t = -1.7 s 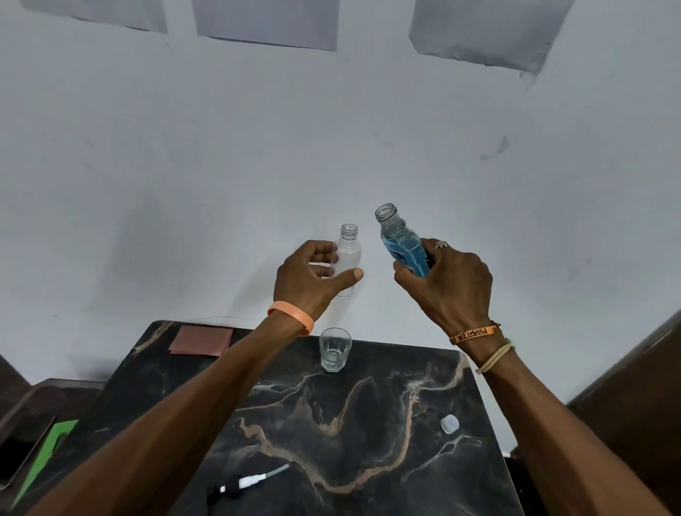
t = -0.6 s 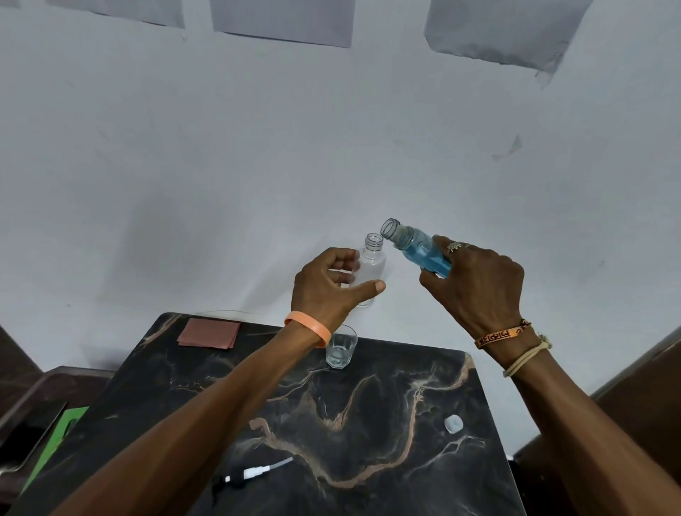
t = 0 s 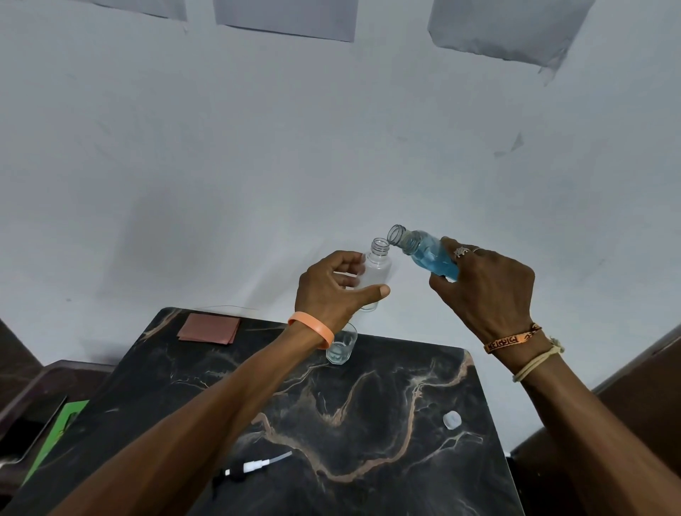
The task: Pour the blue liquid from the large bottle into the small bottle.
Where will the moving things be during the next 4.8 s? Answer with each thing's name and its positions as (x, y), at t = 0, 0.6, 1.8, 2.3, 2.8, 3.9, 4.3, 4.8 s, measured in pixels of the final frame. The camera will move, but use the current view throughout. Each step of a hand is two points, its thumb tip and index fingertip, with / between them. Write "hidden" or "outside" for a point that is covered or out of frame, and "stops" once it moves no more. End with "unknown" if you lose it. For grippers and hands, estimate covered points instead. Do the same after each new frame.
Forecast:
right hand: (437, 270)/(450, 242) (441, 274)/(457, 244) (441, 274)/(461, 237) stops

